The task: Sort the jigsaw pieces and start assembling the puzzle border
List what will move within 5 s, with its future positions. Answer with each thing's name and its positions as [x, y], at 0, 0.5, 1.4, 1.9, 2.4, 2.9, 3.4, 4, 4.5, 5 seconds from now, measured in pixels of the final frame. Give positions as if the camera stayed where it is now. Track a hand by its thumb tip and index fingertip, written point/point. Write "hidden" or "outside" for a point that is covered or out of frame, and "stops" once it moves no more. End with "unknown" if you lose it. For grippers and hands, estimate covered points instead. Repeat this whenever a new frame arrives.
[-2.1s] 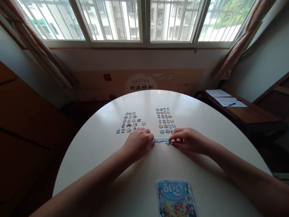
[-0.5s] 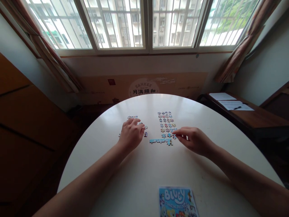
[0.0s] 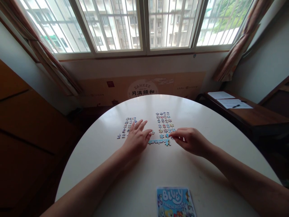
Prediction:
pale multicolored jigsaw piece: [153, 133] [151, 133] [147, 137] [147, 137] [147, 137] [147, 137] [145, 137] [138, 143] [139, 145] [141, 148]
small purple-blue jigsaw edge piece: [143, 136] [143, 136] [143, 136] [143, 136] [145, 132] [145, 128] stops
left hand: [150, 134]/[152, 131] [149, 134]/[151, 133] [138, 133]/[145, 132] [135, 134]/[146, 135] [140, 134]/[146, 134] [142, 132]/[145, 130] [143, 139]/[147, 138] [138, 146]/[139, 143] [136, 148]/[138, 148] [140, 150]/[137, 149]
right hand: [175, 138]/[169, 138] [177, 136]/[171, 136] [177, 138]/[171, 139] [177, 138]/[170, 139] [177, 139]/[171, 140] [176, 139]/[170, 140] [177, 139]/[170, 139] [177, 138]/[171, 139] [177, 139]/[170, 140] [174, 143]/[169, 144]

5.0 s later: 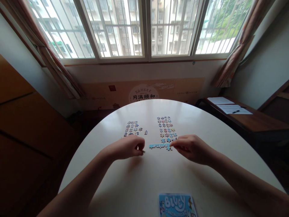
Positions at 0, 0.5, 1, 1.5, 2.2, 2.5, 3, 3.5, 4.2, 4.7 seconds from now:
pale multicolored jigsaw piece: [143, 152] [164, 156] [167, 158] [173, 153] [170, 153] stops
left hand: [142, 154]/[139, 153] [166, 156]/[163, 153] [169, 158]/[164, 156] [153, 146]/[156, 147] [153, 147]/[156, 145] [153, 147]/[156, 147] [153, 147]/[156, 148] [153, 147]/[156, 145] stops
right hand: [176, 148]/[171, 149] [173, 159]/[169, 160] [173, 161]/[172, 165] [177, 154]/[175, 155] [174, 154]/[172, 156] [174, 154]/[172, 156] [175, 152]/[170, 152] [177, 148]/[171, 149] [175, 153]/[173, 156] [177, 153]/[175, 155]

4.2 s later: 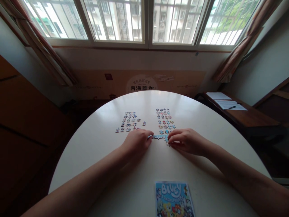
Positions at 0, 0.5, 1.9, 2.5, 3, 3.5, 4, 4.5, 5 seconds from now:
dark patterned jigsaw piece: [128, 130] [128, 130] [128, 130] [128, 130] [128, 130] [128, 130] [128, 130] [128, 130] [122, 131]
left hand: [150, 137]/[153, 136] [152, 136]/[154, 135] [148, 133]/[149, 135] [119, 117]/[115, 123] [118, 124]/[113, 129] [114, 128]/[113, 130] [115, 131]/[114, 132] [115, 130]/[118, 130] [117, 132]/[122, 131]
right hand: [172, 144]/[170, 146] [174, 143]/[172, 145] [174, 135]/[170, 135] [173, 136]/[170, 135] stops

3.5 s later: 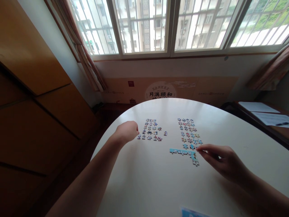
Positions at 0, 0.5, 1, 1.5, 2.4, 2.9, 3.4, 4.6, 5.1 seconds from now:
dark patterned jigsaw piece: [144, 137] [144, 137] [144, 137] [143, 137] [143, 141] [143, 142] [145, 148] [192, 160] [191, 157]
left hand: [138, 133]/[136, 135] [138, 136]/[136, 137] [138, 136]/[141, 136] [140, 138]/[144, 138] [140, 140]/[143, 137] [141, 143]/[143, 141] [144, 150]/[143, 148] [195, 161]/[186, 162] [194, 157]/[187, 160]
right hand: [202, 154]/[197, 153] [201, 153]/[197, 152] [200, 154]/[196, 153] [200, 154]/[196, 153] [200, 154]/[196, 153] [200, 154]/[196, 153] [199, 154]/[195, 153] [201, 160]/[196, 158] [198, 163]/[196, 160]

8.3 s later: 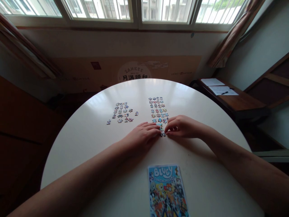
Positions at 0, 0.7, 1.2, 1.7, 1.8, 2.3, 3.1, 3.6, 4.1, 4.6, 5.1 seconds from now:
dark blue jigsaw piece: [117, 107] [117, 107] [117, 107] [117, 107] [117, 107] [117, 107] [117, 107] [117, 107] [108, 110] [103, 112] [101, 113]
left hand: [158, 137]/[162, 135] [158, 137]/[163, 135] [157, 137]/[162, 135] [157, 138]/[162, 135] [157, 138]/[162, 136] [156, 140]/[161, 137] [153, 136]/[158, 132] [103, 110]/[112, 107] [100, 114]/[108, 111] [103, 112]/[105, 111] [101, 112]/[100, 111]

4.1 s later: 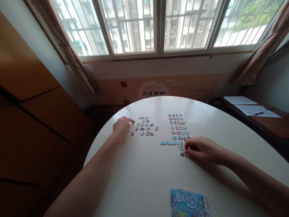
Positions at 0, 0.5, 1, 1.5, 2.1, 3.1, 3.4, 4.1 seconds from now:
dark blue jigsaw piece: [133, 122] [130, 123] [128, 123] [175, 143] [180, 148] [182, 148] [180, 145] [184, 147]
left hand: [127, 124]/[133, 123] [130, 123]/[130, 122] [128, 123]/[127, 122] [177, 141]/[172, 140] [179, 146]/[177, 144] [185, 153]/[178, 147] [184, 150]/[176, 146] [184, 151]/[182, 151]
right hand: [188, 153]/[189, 154] [188, 152]/[189, 154] [188, 152]/[189, 153] [188, 147]/[189, 149] [184, 153]/[187, 151] [186, 147]/[184, 147] [188, 148]/[184, 144] [192, 151]/[190, 152]

